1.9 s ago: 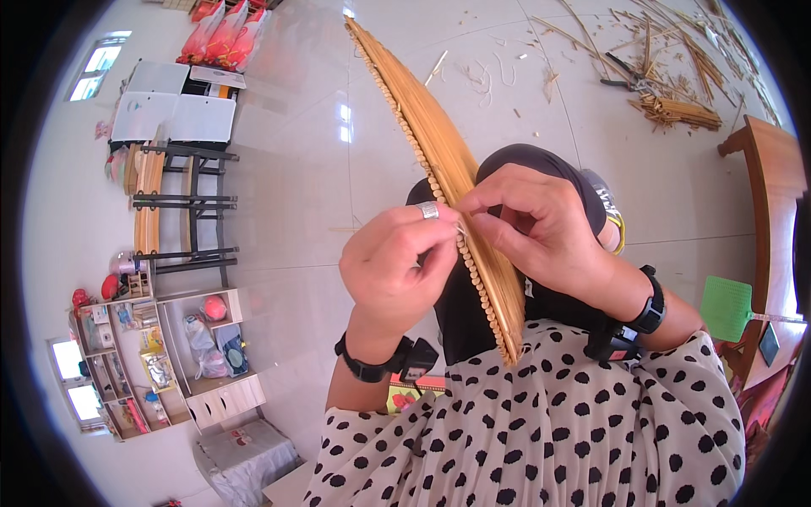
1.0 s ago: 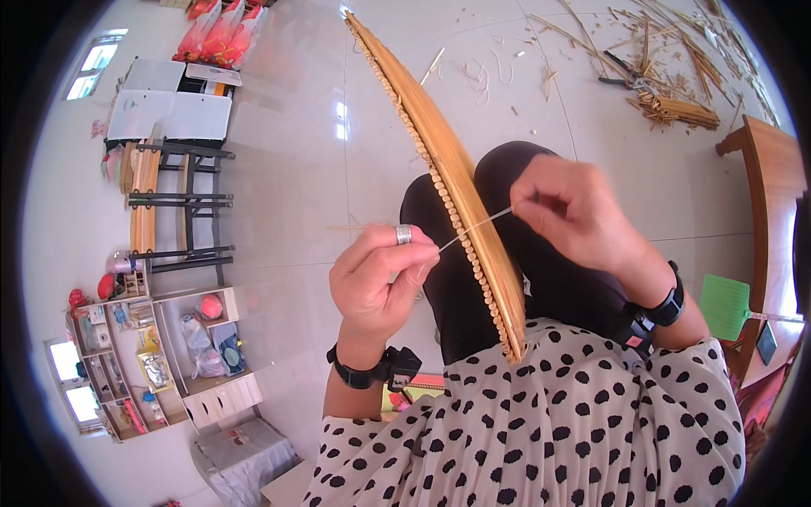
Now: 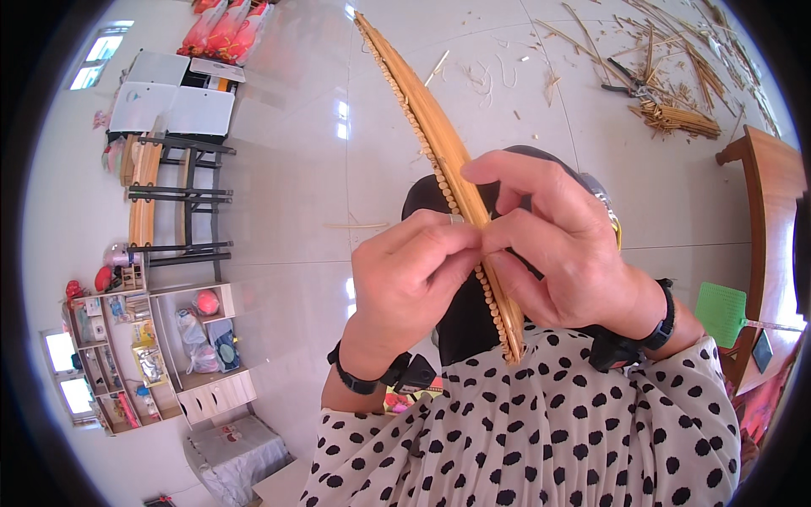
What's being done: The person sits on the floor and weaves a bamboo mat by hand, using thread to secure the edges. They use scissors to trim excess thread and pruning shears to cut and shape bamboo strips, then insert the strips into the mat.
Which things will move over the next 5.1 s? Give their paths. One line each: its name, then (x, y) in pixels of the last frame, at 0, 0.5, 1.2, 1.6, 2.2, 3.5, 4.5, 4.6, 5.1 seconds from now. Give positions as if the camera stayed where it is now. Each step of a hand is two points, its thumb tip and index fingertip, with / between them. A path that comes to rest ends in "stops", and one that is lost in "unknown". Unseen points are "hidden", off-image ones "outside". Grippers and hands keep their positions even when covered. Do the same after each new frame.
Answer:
woven bamboo mat: (454, 177) (454, 173) (452, 173) (454, 168) (453, 172) (450, 168) (489, 186) (499, 178) (470, 171)
thin white thread: (482, 236) (467, 232) (461, 229) (462, 226) (465, 221) (477, 226) (542, 162) (554, 157) (529, 164)
left hand: (469, 241)/(469, 236) (454, 239)/(455, 230) (447, 233)/(433, 231) (454, 220)/(446, 225) (445, 225)/(442, 221) (464, 237)/(470, 228) (450, 331)/(439, 328) (463, 335)/(448, 331) (457, 327)/(453, 330)
right hand: (499, 239)/(503, 237) (488, 231)/(485, 209) (482, 224)/(477, 212) (470, 231)/(473, 213) (490, 220)/(496, 211) (484, 210)/(492, 201) (524, 175)/(520, 172) (537, 168)/(533, 165) (498, 192)/(512, 193)

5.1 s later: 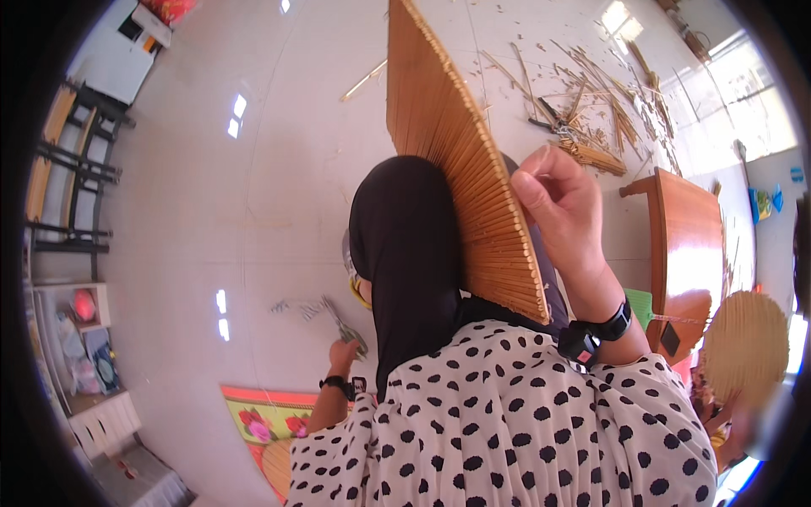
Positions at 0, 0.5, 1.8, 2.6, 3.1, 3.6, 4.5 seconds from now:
woven bamboo mat: (466, 158) (456, 159) (462, 148) (462, 152) (459, 146) stops
green-handled scissors: (346, 330) (300, 266) (433, 286) (426, 281) (290, 268) (320, 328) (371, 346)
thin white thread: (540, 160) (516, 163) (513, 186) (532, 225) hidden hidden hidden
left hand: (358, 341)/(352, 344) (323, 309)/(320, 283) (449, 414)/(477, 357) (465, 399)/(474, 352) (316, 283)/(311, 272) (336, 336)/(323, 344) (346, 109)/(348, 114)
right hand: (511, 178)/(521, 183) (498, 171)/(500, 180) (498, 189)/(511, 185) (498, 207)/(515, 201) (561, 215)/(567, 215) (520, 161)/(521, 157) (441, 214)/(447, 130)

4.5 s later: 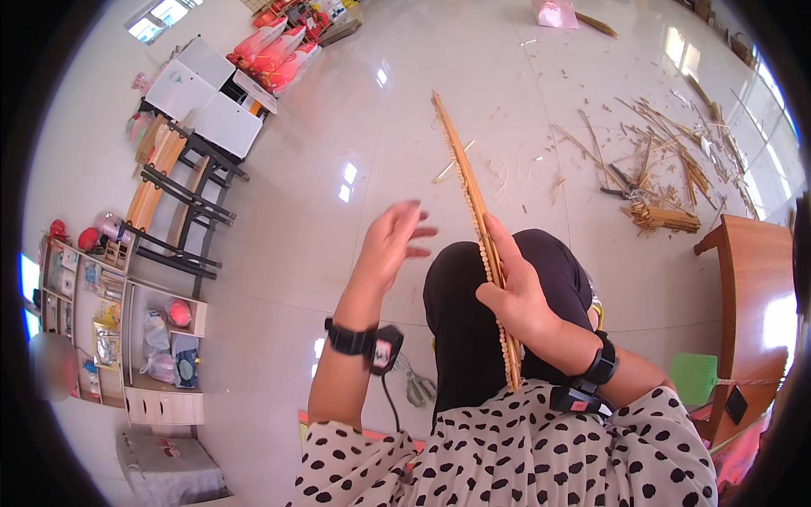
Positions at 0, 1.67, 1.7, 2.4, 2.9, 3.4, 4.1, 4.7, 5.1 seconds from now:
woven bamboo mat: (485, 234) (461, 213) (457, 211) (489, 248) (473, 268) (470, 261) (476, 227) stops
thin white thread: hidden hidden hidden hidden hidden hidden hidden (462, 263) (485, 291)
left hand: (413, 206)/(421, 206) (428, 249)/(422, 236) (422, 256)/(417, 241) (482, 288)/(425, 238) (459, 253)/(448, 250) (481, 317)/(476, 313) (432, 220)/(405, 185) (427, 276)/(402, 233) (431, 208)/(403, 181)
right hand: (481, 286)/(489, 219) (475, 364)/(460, 313) (473, 369)/(457, 319) (524, 345)/(516, 328) (501, 276)/(504, 238) (466, 289)/(474, 251) (456, 276)/(465, 235) (456, 261)/(471, 248) (463, 255)/(472, 246)

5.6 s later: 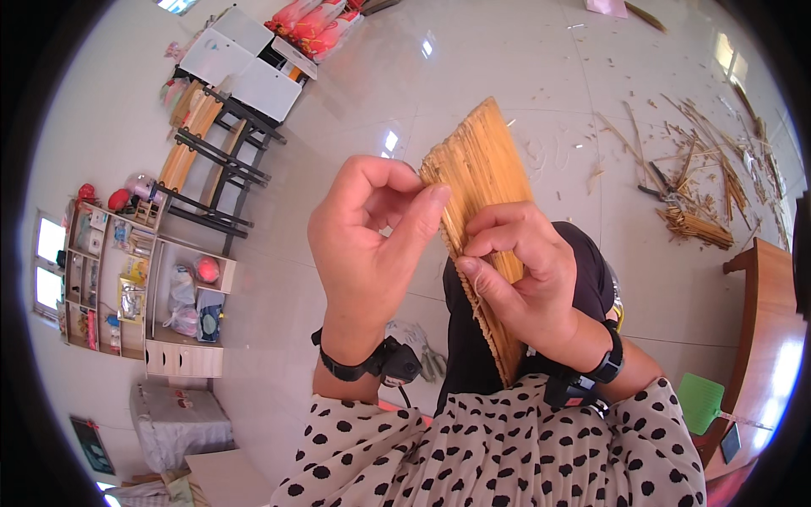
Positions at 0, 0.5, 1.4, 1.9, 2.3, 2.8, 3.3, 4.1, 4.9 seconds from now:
woven bamboo mat: (482, 215) (482, 214) (504, 239) (540, 203) (552, 180) (504, 219) (496, 221) (518, 225) (521, 216)
thin white thread: (478, 298) (475, 295) (515, 276) (550, 257) hidden hidden hidden hidden hidden
left hand: (438, 187)/(410, 181) (425, 193)/(408, 184) (402, 181)/(393, 170) (505, 333)/(487, 266) (538, 335)/(521, 269) (511, 312)/(508, 296) (488, 279)/(478, 252) (477, 240)/(472, 210) (465, 232)/(445, 200)
right hand: (461, 257)/(473, 248) (457, 258)/(471, 250) (498, 266)/(516, 218) (490, 328)/(552, 199) (502, 297)/(545, 210) (473, 264)/(499, 185) (575, 213)/(570, 180) (639, 271)/(638, 269) (658, 261)/(664, 255)

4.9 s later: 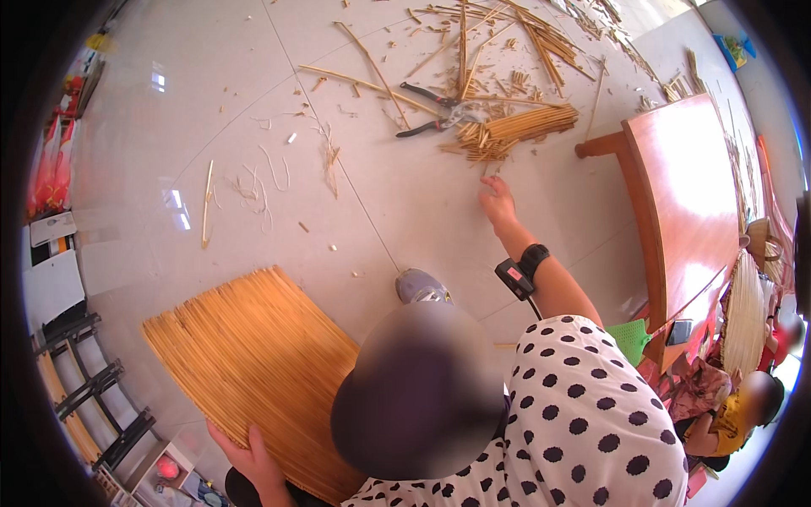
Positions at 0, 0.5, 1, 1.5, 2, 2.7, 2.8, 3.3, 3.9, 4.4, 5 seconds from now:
black and red pruning shears: (440, 115) (440, 115) (440, 115) (440, 115) (440, 115) (444, 128) (443, 130) (372, 186) (241, 312) (259, 312) (191, 363)
bunch of short bamboo sticks: (482, 143) (482, 143) (482, 143) (446, 191) (447, 196) (447, 196) (447, 196) (447, 196) (447, 196) (447, 196) (446, 223)
left hand: (248, 431)/(209, 411) (251, 435)/(211, 415) (251, 437)/(214, 412) (248, 438)/(212, 415) (243, 434)/(210, 414) (253, 438)/(207, 416) (251, 436)/(203, 414) (211, 424)/(153, 385) (142, 353)/(165, 319) (200, 356)/(210, 337) (279, 421)/(280, 359)
right hand: (481, 193)/(484, 177) (466, 195)/(474, 180) (466, 244)/(465, 238) (463, 193)/(461, 180) (463, 159)/(460, 137) (441, 158)/(438, 151) (443, 162)/(441, 159) (395, 220)/(384, 214) (288, 372)/(282, 371) (307, 354)/(298, 346) (423, 206)/(415, 194)

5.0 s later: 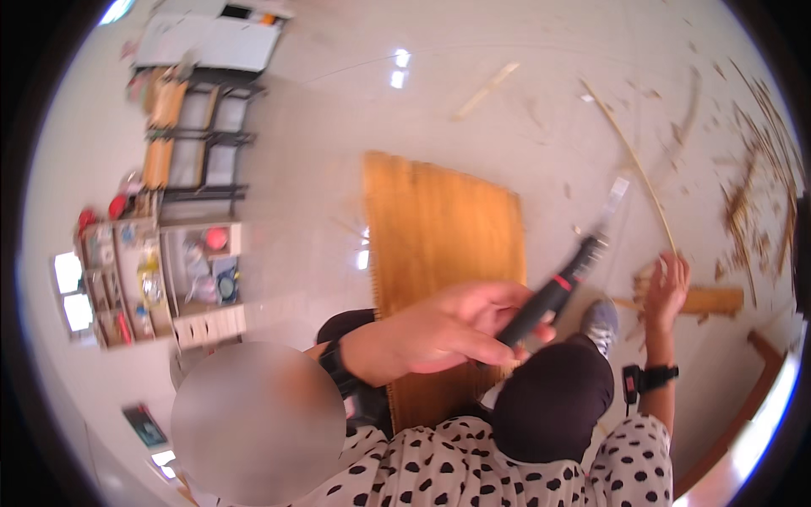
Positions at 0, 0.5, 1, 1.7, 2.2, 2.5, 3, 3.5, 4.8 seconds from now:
black and red pruning shears: (573, 273) (505, 357) (507, 279) (537, 273) (488, 218) (461, 207) (457, 205) (451, 209) (445, 210)
left hand: (509, 359)/(550, 305) (434, 411)/(542, 368) (459, 367)/(535, 311) (437, 356)/(499, 248) (353, 324)/(433, 194) (339, 330)/(417, 191) (344, 325)/(417, 189) (365, 308)/(410, 203) (346, 340)/(411, 197)
right hand: (661, 267)/(665, 254) (655, 289)/(659, 279) (655, 286)/(656, 285) (648, 283)/(643, 287) (638, 291)/(632, 290) (638, 295)/(633, 289) (650, 290)/(649, 279) (633, 282)/(632, 281) (646, 286)/(646, 285)

